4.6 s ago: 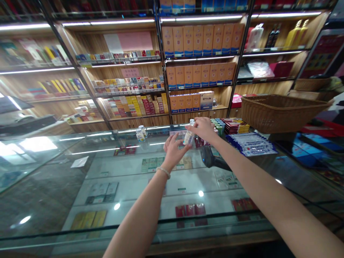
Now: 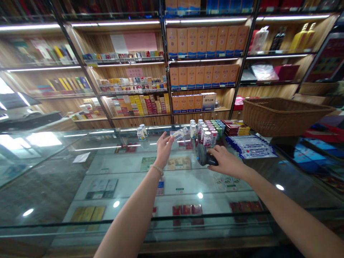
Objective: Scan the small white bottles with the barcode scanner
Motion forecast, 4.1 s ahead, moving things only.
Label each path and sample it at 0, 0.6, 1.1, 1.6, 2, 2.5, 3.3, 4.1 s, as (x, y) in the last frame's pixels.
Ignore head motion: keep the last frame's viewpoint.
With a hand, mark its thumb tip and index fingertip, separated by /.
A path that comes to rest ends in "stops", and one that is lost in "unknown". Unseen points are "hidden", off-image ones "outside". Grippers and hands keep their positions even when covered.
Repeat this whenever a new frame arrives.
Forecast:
small white bottle with colorful label: (179, 134) (178, 132) (183, 133) (182, 135) (175, 132) (153, 140) (133, 149) (134, 148)
left hand: (173, 137)/(176, 138) (172, 136)/(175, 136) (182, 141)/(180, 137) (186, 146)/(180, 143) (180, 140)/(173, 138) (161, 149)/(153, 149) (142, 156)/(135, 154) (138, 156)/(133, 152)
right hand: (209, 168)/(208, 157) (183, 124)/(188, 129) (186, 124)/(188, 125) (183, 131)/(181, 127) (177, 128)/(174, 121) (154, 138)/(150, 135) (133, 146)/(132, 145) (143, 149)/(144, 143)

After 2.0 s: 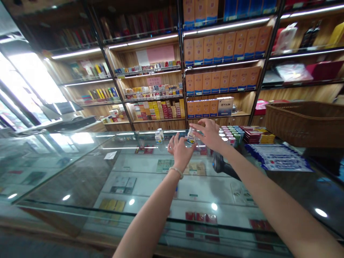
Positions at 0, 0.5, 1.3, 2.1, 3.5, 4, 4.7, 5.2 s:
small white bottle with colorful label: (191, 135) (171, 142) (153, 149) (154, 149) (156, 142) (156, 141) (156, 138) (156, 138)
left hand: (196, 144)/(189, 141) (177, 151)/(169, 151) (160, 156)/(153, 154) (156, 156)/(152, 152) (154, 147)/(154, 146) (154, 146)/(155, 145) (153, 146)/(148, 139) (154, 145)/(148, 133)
right hand: (194, 132)/(190, 125) (171, 141)/(168, 137) (152, 146)/(151, 146) (161, 150)/(161, 144) (160, 145)/(162, 146) (160, 144)/(162, 145) (163, 144)/(166, 140) (162, 147)/(166, 136)

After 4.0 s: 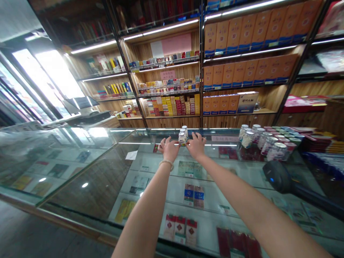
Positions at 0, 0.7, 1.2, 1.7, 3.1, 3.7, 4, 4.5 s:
left hand: (179, 145)/(178, 144) (177, 145)/(171, 136) (180, 144)/(174, 130) (204, 139)/(197, 125) (252, 156)/(247, 145) (247, 156)/(244, 145) stops
right hand: (186, 143)/(187, 144) (189, 143)/(191, 138) (189, 147)/(193, 134) (214, 145)/(214, 131) (289, 155)/(280, 149) (276, 141)/(269, 137) (257, 132)/(251, 124) (250, 133)/(244, 127)

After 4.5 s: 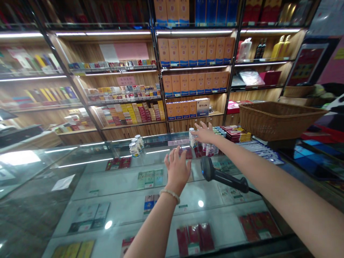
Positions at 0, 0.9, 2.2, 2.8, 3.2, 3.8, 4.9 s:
small white bottle with colorful label: (193, 139) (196, 144) (197, 150) (197, 154) (196, 151) (198, 154) (187, 151)
left hand: (188, 161)/(186, 151) (188, 160)/(186, 151) (195, 158)/(191, 151) (192, 157)/(190, 157) (194, 159)/(188, 150) (197, 161)/(189, 151) (184, 158)/(180, 150)
right hand: (195, 138)/(191, 133) (196, 142)/(194, 139) (203, 139)/(206, 147) (208, 156)/(205, 145) (209, 153)/(207, 145) (209, 155)/(206, 147) (210, 180)/(214, 160)

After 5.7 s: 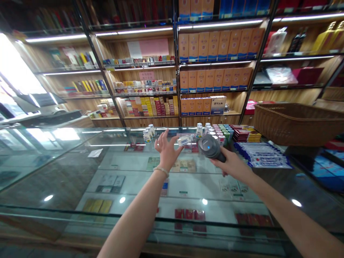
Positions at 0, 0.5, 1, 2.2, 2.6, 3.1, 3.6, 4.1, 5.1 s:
small white bottle with colorful label: (185, 140) (185, 141) (185, 141) (186, 140) (185, 140) (185, 140) (185, 140) (187, 141) (193, 143)
black handheld barcode scanner: (213, 149) (206, 161) (207, 162) (211, 155) (211, 157) (210, 162) (211, 163) (213, 165) (213, 165)
left hand: (182, 146)/(179, 139) (181, 147)/(178, 139) (182, 148)/(179, 140) (182, 146)/(179, 139) (182, 146)/(179, 138) (182, 146)/(179, 138) (182, 146)/(179, 139) (184, 146)/(181, 139) (193, 151)/(187, 136)
right hand: (211, 160)/(209, 152) (202, 174)/(199, 162) (204, 175)/(201, 168) (212, 165)/(212, 153) (215, 165)/(213, 157) (213, 169)/(211, 161) (213, 170)/(212, 162) (209, 149)/(212, 145) (201, 136)/(201, 138)

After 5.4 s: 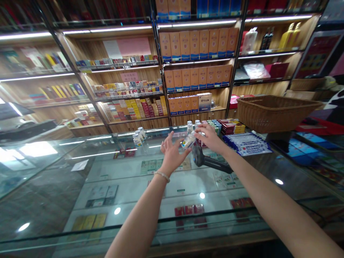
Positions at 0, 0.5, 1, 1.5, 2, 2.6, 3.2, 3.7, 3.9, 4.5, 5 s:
small white bottle with colorful label: (188, 140) (186, 141) (184, 141) (188, 140) (189, 139) (184, 136) (152, 147) (142, 154) (138, 156) (135, 153) (134, 150)
left hand: (189, 149)/(184, 141) (188, 148)/(183, 143) (188, 147)/(180, 143) (188, 146)/(184, 142) (186, 146)/(186, 145) (182, 144)/(181, 143) (150, 157)/(149, 156) (140, 163)/(140, 162) (137, 164)/(137, 164) (134, 161)/(135, 160) (132, 157)/(134, 157)
right hand: (195, 134)/(193, 133) (193, 134)/(193, 133) (187, 140)/(189, 136) (190, 137)/(191, 133) (190, 135)/(192, 134) (186, 134)/(188, 136) (153, 147)/(156, 148) (142, 153)/(146, 155) (139, 155)/(143, 156) (138, 153)/(140, 154) (140, 152)/(139, 151)

